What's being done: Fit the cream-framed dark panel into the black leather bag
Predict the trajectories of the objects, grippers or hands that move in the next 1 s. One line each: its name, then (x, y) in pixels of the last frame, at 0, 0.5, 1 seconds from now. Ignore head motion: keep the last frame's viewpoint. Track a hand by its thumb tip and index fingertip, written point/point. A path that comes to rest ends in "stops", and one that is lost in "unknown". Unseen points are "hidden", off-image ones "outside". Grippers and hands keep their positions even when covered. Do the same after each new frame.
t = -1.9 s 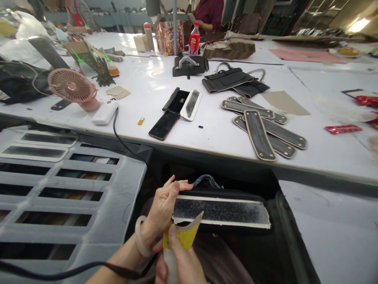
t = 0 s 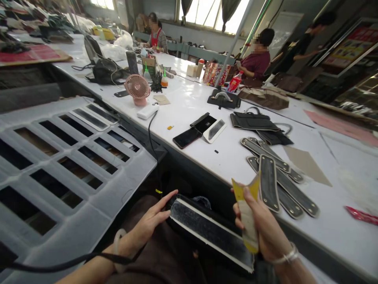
yellow scraper with white handle: (247, 211) (234, 164) (242, 173)
black leather bag: (210, 223) (211, 222) (200, 214)
cream-framed dark panel: (211, 234) (212, 234) (198, 226)
right hand: (243, 188)/(234, 188) (233, 167)/(236, 162) (263, 230)/(245, 224)

